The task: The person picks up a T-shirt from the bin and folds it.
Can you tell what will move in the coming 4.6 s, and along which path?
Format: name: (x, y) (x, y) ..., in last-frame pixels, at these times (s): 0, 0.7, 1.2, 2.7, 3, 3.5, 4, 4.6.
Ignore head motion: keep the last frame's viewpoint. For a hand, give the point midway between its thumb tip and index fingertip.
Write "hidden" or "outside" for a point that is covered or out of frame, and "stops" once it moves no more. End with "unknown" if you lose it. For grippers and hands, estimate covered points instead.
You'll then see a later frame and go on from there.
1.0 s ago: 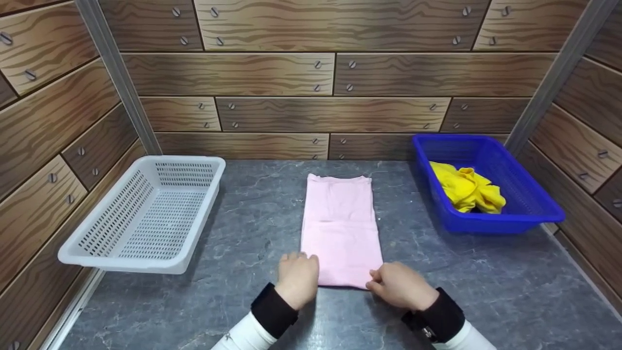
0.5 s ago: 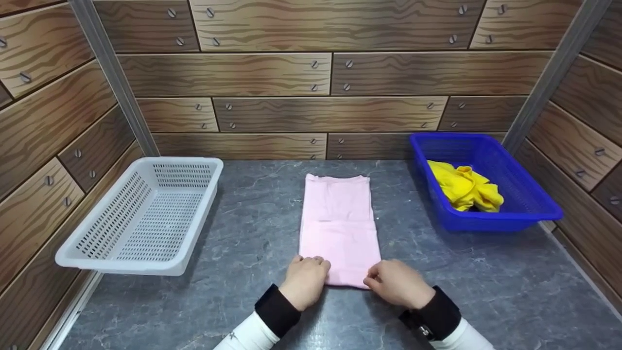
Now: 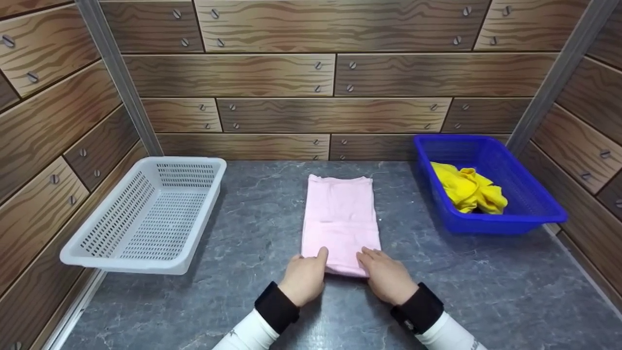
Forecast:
pink T-shirt: (341, 227) (343, 238) (349, 264) (343, 250) stops
left hand: (331, 267) (317, 281) (323, 259) (314, 228) (320, 252) (317, 261) (346, 275) (336, 279)
right hand: (368, 266) (388, 280) (394, 267) (390, 243) (393, 257) (392, 260) (358, 277) (378, 277)

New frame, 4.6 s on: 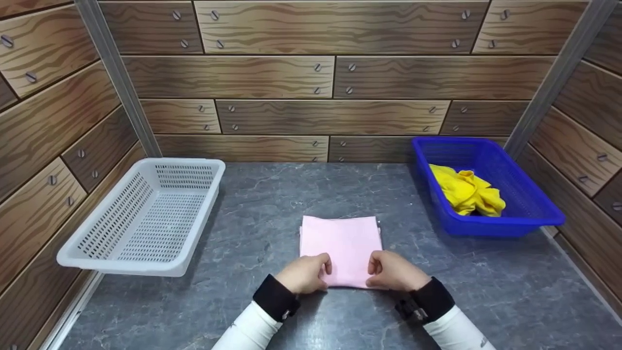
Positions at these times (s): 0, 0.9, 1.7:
pink T-shirt: (341, 250) (341, 246) (337, 207)
left hand: (335, 281) (345, 277) (338, 235)
right hand: (377, 279) (363, 278) (355, 235)

